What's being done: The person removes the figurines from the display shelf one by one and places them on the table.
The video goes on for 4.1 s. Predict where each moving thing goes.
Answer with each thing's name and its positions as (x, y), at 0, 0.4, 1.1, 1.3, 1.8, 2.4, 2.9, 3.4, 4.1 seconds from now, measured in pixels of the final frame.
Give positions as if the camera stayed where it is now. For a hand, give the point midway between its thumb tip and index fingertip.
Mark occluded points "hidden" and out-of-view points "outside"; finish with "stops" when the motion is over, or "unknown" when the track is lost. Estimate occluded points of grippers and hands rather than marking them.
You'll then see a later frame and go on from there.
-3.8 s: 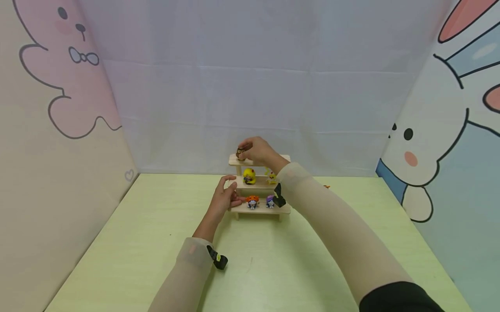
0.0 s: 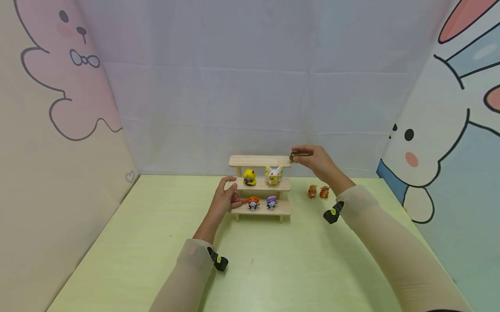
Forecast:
small brown figurine: (294, 157) (298, 160) (309, 167) (312, 168) (321, 173) (329, 180) (334, 183) (337, 187) (335, 192)
right hand: (292, 153) (296, 156) (307, 162) (311, 164) (320, 169) (329, 175) (334, 178) (337, 183) (335, 188)

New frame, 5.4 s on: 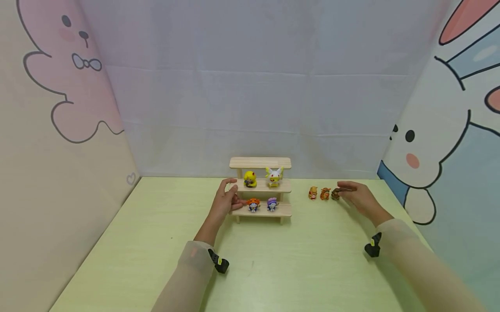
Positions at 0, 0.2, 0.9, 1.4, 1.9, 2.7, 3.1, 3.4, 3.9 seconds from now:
right hand: (337, 188) (338, 185) (335, 178) (327, 175) (317, 176) (302, 177) (295, 178) (289, 179) (282, 178)

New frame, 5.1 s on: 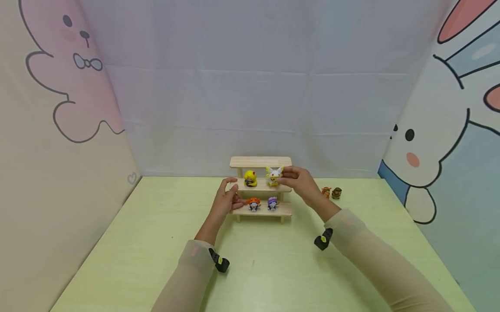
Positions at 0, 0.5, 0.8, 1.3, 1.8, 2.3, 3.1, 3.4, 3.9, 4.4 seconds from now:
white and yellow long-eared figurine: (274, 177) (274, 177) (274, 177) (274, 177) (275, 177) (279, 177) (290, 177) (295, 178) (304, 181) (309, 187)
right hand: (278, 174) (276, 175) (276, 175) (275, 172) (275, 173) (281, 173) (291, 174) (296, 174) (305, 178) (310, 183)

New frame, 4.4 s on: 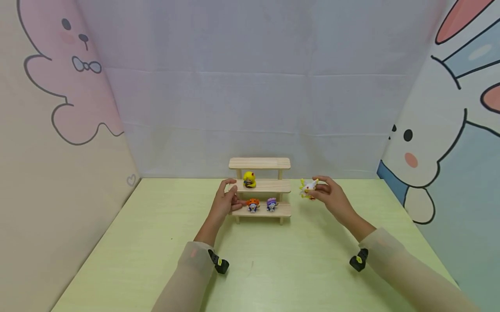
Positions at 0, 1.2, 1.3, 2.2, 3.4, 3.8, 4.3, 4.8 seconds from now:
white and yellow long-eared figurine: (309, 188) (311, 201) stops
right hand: (309, 184) (312, 197) (312, 198) (312, 199) (317, 186) (312, 181) (298, 179) (284, 179)

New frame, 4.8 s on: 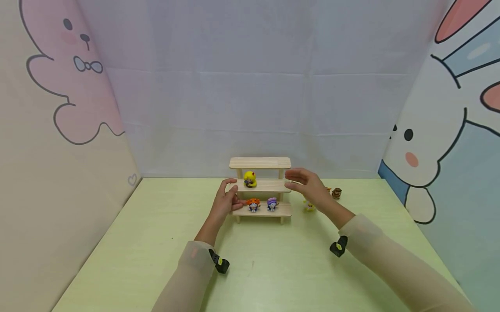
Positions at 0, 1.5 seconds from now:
right hand: (285, 178) (254, 178)

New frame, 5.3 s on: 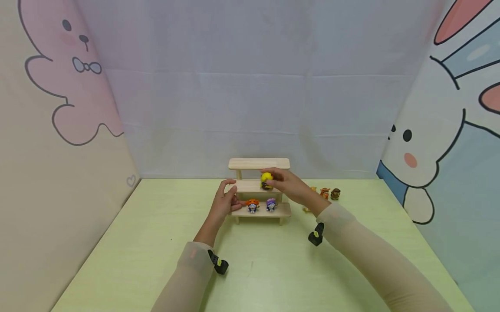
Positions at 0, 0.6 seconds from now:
right hand: (262, 176) (272, 177)

